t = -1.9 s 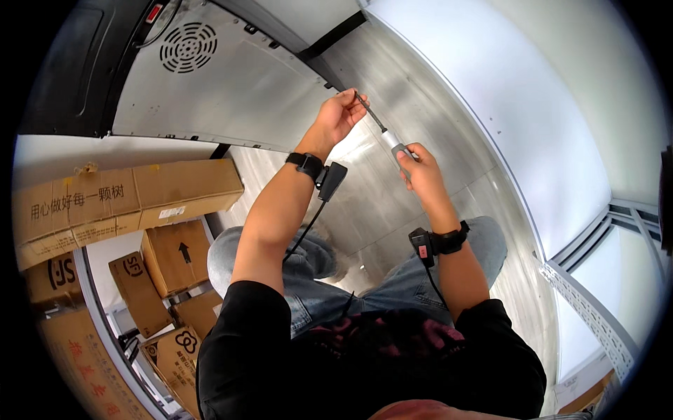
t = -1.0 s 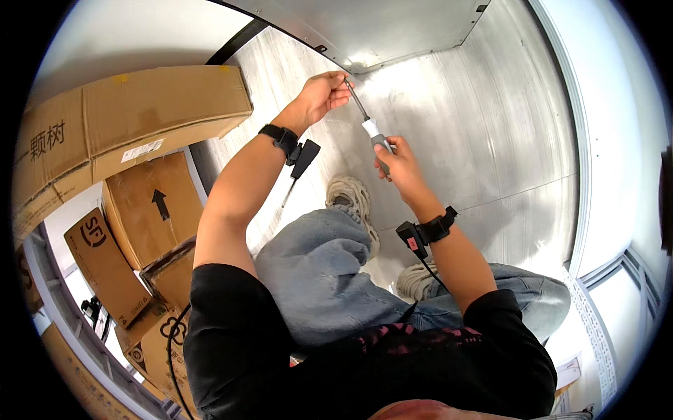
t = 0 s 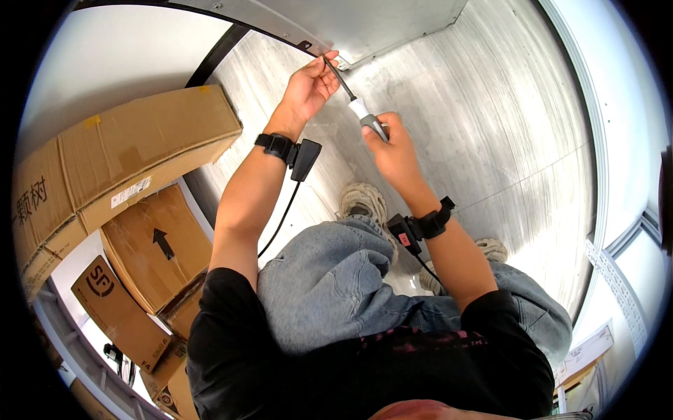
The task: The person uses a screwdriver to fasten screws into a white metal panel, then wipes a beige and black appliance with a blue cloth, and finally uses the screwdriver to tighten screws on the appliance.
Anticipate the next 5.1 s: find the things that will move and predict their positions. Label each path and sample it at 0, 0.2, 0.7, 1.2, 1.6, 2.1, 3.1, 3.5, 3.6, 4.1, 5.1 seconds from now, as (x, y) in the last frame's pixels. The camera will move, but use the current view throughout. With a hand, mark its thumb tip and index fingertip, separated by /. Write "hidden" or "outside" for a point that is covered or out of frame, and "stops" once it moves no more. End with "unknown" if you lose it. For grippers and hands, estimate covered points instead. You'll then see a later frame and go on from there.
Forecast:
gray and white screwdriver: (360, 109) (359, 108) (357, 108) (356, 110) (354, 110) (353, 109) (353, 107) (354, 106) (355, 107) (364, 113) (465, 200)
left hand: (320, 58)/(336, 53) (320, 57)/(336, 52) (318, 56)/(335, 51) (317, 57)/(335, 52) (317, 56)/(336, 51) (317, 56)/(336, 50) (317, 55)/(336, 49) (318, 54)/(336, 49) (320, 54)/(337, 48) (325, 51)/(340, 46) (479, 108)/(472, 92)
right hand: (366, 130)/(375, 126) (365, 128)/(375, 124) (360, 129)/(372, 127) (366, 123)/(368, 128) (372, 118)/(363, 132) (373, 118)/(361, 135) (366, 119)/(362, 131) (364, 119)/(364, 126) (369, 118)/(362, 129) (381, 125)/(371, 133) (459, 214)/(455, 212)

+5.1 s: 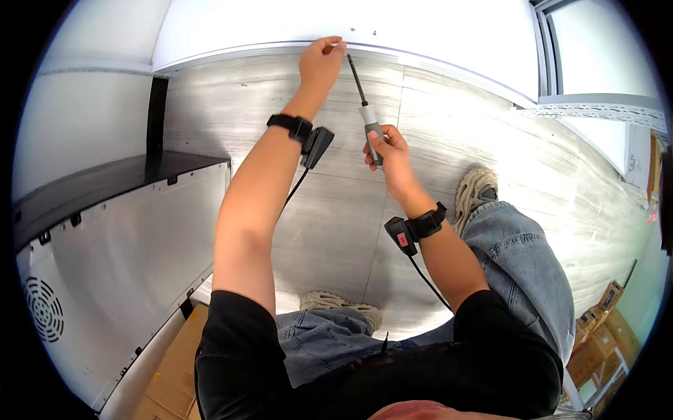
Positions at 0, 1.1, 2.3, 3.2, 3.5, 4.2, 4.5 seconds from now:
gray and white screwdriver: (369, 117) (356, 131) (306, 151) (287, 150) stops
small metal screw: (352, 29) (309, 84) (267, 123) (253, 117) stops
left hand: (343, 44)/(340, 42) (303, 81)/(310, 82) (263, 121)/(268, 121) (249, 116)/(255, 114) stops
right hand: (369, 130)/(369, 136) (359, 150)/(366, 146) (317, 169)/(324, 154) (293, 166)/(301, 155) (295, 163)/(305, 149) (295, 158)/(307, 159) (295, 158)/(303, 160)

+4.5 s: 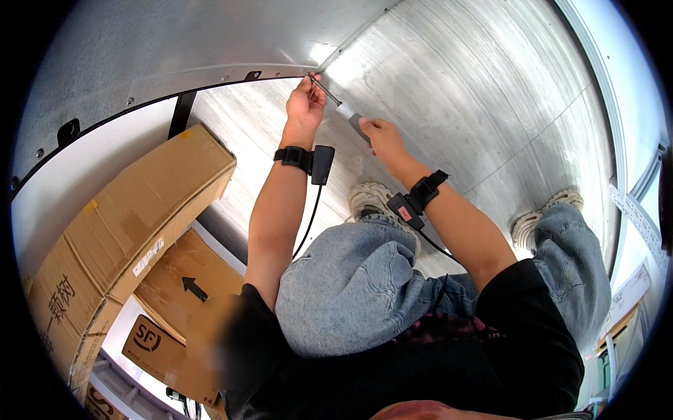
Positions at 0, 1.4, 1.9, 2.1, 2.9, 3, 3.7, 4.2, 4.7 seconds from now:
gray and white screwdriver: (348, 112) (347, 111) (347, 109) (358, 112) (510, 69) (534, 61) (529, 64) (490, 86) (471, 94)
small metal screw: hidden hidden hidden hidden outside outside hidden hidden (432, 39)
left hand: (305, 77)/(312, 74) (305, 78)/(314, 74) (304, 75)/(317, 68) (309, 74)/(320, 68) outside outside outside (436, 22)/(442, 27) (414, 36)/(421, 41)
right hand: (356, 123)/(363, 127) (362, 116)/(362, 128) (355, 122)/(363, 126) (368, 125)/(374, 128) (512, 91)/(508, 92) (534, 81)/(529, 82) (530, 84)/(525, 85) (495, 108)/(493, 106) (481, 113)/(480, 110)

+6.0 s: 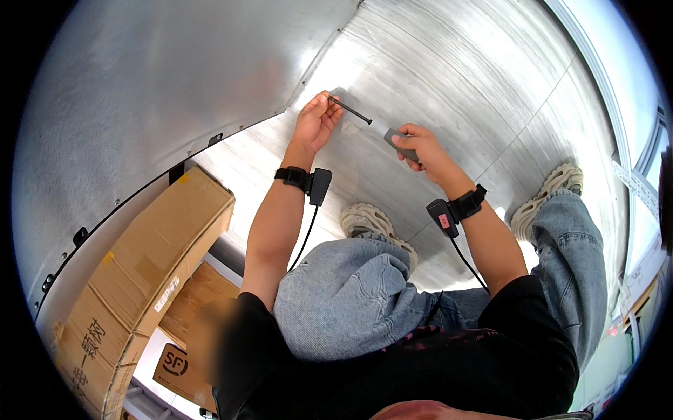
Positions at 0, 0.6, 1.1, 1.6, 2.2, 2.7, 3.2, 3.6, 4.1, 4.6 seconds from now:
gray and white screwdriver: (381, 128) (377, 125) (371, 124) (371, 123) (359, 121) (346, 111) stops
small metal screw: (329, 98) (329, 97) (325, 97) (325, 100) (317, 93) (304, 79) stops
left hand: (322, 95)/(328, 94) (322, 95)/(328, 95) (318, 95)/(325, 94) (319, 98)/(325, 98) (311, 89)/(316, 90) (304, 83)/(308, 83) stops
right hand: (393, 136)/(396, 142) (389, 139)/(395, 139) (383, 145)/(392, 133) (387, 144)/(391, 130) (370, 137)/(381, 125) (357, 130)/(364, 117) (358, 128)/(364, 115) (358, 126)/(365, 112) (361, 121)/(368, 119) (359, 121)/(363, 125)

